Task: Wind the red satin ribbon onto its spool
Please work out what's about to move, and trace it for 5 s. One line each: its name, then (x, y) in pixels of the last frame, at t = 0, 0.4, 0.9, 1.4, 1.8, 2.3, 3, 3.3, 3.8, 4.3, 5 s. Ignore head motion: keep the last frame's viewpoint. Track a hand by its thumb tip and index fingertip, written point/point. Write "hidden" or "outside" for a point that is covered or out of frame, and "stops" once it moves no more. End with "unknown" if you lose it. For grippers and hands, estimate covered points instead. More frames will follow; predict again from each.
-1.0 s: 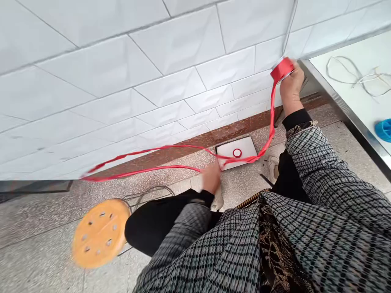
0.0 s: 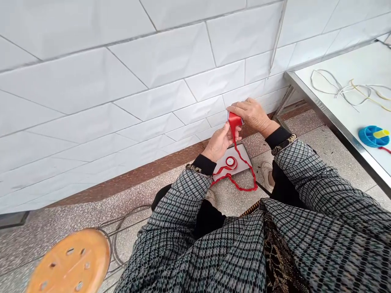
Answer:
white spool wound with red ribbon: (235, 119) (232, 122) (230, 125) (230, 127) (232, 120) (233, 118) (233, 118) (231, 122) (230, 127) (226, 130) (232, 118)
loose red satin ribbon: (247, 167) (231, 159) (227, 164) (228, 165) (237, 162) (239, 163) (232, 165) (231, 165) (231, 167) (228, 169) (225, 169)
left hand: (229, 119)/(238, 129) (231, 127)/(227, 133) (230, 126)/(228, 132) (231, 126)/(232, 134) (233, 133)/(236, 133) (230, 134)/(236, 137) (233, 139)/(236, 140) (232, 136)/(234, 139) (230, 137)/(220, 123) (230, 140)/(221, 122) (225, 134)/(221, 139)
right hand: (234, 114)/(226, 111) (232, 117)/(225, 114) (230, 121)/(224, 118) (232, 123)/(226, 119) (234, 117)/(227, 115) (234, 116)/(229, 116) (226, 118)/(228, 119) (224, 124)/(226, 123) (218, 128)/(226, 130) (216, 136)/(224, 135) (230, 117)/(227, 116)

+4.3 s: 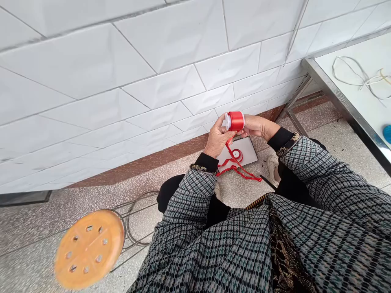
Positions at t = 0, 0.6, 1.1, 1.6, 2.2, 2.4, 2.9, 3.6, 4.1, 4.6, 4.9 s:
white spool wound with red ribbon: (235, 121) (241, 109) (241, 109) (239, 113) (237, 117) (236, 118) (235, 119) (235, 121) (236, 121) (238, 112) (242, 109)
left hand: (239, 132)/(230, 113) (235, 125)/(230, 130) (239, 129)/(238, 133) (235, 128)/(234, 133) (241, 127)/(233, 118) (242, 128)/(238, 120) (241, 130)/(236, 116) (239, 129)/(236, 130) (240, 130)/(238, 135) (241, 128)/(241, 130) (242, 128)/(242, 130)
right hand: (225, 127)/(233, 126) (240, 108)/(236, 106) (234, 107)/(238, 107) unknown

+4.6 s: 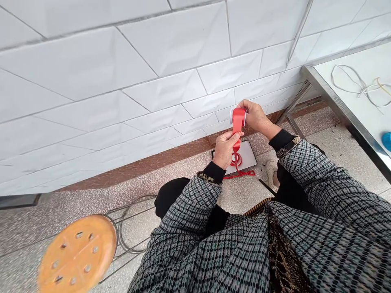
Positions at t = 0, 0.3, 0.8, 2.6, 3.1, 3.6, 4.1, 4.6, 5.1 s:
white spool wound with red ribbon: (238, 116) (243, 113) (246, 114) (237, 129) (235, 127) (242, 118) (249, 108) (244, 119) (240, 130)
loose red satin ribbon: (236, 158) (239, 159) (239, 159) (228, 164) (229, 163) (239, 159) (240, 162) (236, 160) (232, 165)
left hand: (241, 132)/(241, 134) (243, 133)/(243, 135) (243, 132)/(244, 136) (241, 140)/(235, 121) (239, 138)/(235, 125) (239, 131)/(234, 137) (248, 139)/(247, 141) (243, 135)/(239, 129) (245, 141)/(238, 120)
right hand: (242, 117)/(238, 111) (239, 114)/(241, 111) (236, 118)/(240, 117) (223, 134)/(227, 136) (232, 127)/(224, 116) (243, 114)/(236, 112) (238, 104)/(240, 106) (233, 122)/(240, 120) (228, 131)/(229, 131)

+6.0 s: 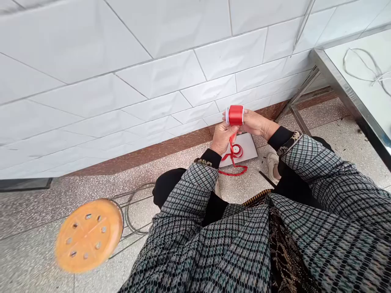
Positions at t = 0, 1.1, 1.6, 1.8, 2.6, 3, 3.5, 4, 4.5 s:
white spool wound with red ribbon: (235, 115) (243, 108) (242, 107) (242, 109) (241, 108) (242, 104) (241, 106) (240, 110) (240, 111)
loose red satin ribbon: (232, 155) (233, 154) (235, 150) (232, 153) (232, 152) (237, 151) (235, 151) (240, 150) (233, 153)
left hand: (241, 125)/(237, 131) (240, 122)/(235, 125) (239, 120)/(232, 118) (239, 121)/(235, 123) (240, 123)/(234, 124) (237, 120)/(231, 128) (240, 123)/(234, 123) (236, 123)/(227, 134) (240, 124)/(230, 126)
right hand: (224, 116)/(226, 117) (244, 102)/(236, 101) (244, 102)/(236, 101) (244, 103)/(236, 103) (241, 105)/(237, 102) (242, 99)/(240, 100) (238, 102)/(239, 102) (236, 110)/(238, 111) (233, 112)/(234, 113)

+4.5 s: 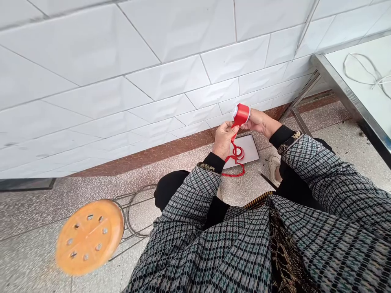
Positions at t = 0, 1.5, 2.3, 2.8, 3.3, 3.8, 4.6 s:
white spool wound with red ribbon: (243, 113) (241, 117) hidden hidden hidden outside (231, 69)
loose red satin ribbon: (235, 154) (232, 155) (261, 146) (278, 155) (291, 162) (266, 173) (236, 175)
left hand: (242, 125)/(233, 127) (225, 127)/(218, 133) (250, 112)/(257, 105) unknown
right hand: (235, 114)/(236, 115) (244, 113)/(234, 107) unknown

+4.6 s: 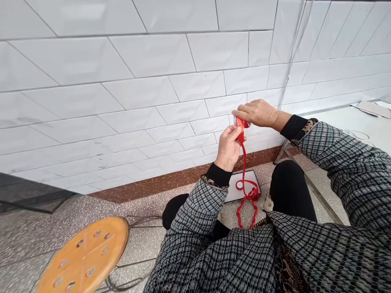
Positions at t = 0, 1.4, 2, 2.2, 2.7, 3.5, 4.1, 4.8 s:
white spool wound with red ribbon: (242, 120) (240, 141) (237, 142) (236, 142) (235, 141) (233, 146) (239, 141) (238, 141)
loose red satin ribbon: (244, 171) (241, 180) (241, 180) (242, 180) (242, 180) (238, 185) (237, 182) (235, 187)
left hand: (242, 125)/(237, 130) (241, 146)/(243, 151) (239, 146)/(238, 152) (238, 145)/(236, 155) (238, 147)/(230, 155) (237, 150)/(232, 144) (235, 147)/(232, 151) (241, 150)/(239, 154)
right hand: (243, 114)/(235, 115) (241, 141)/(238, 139) (235, 146)/(236, 145) (234, 147)/(236, 145) (234, 148)/(236, 145) (229, 154)/(234, 154) (243, 138)/(236, 137) (238, 143)/(236, 143)

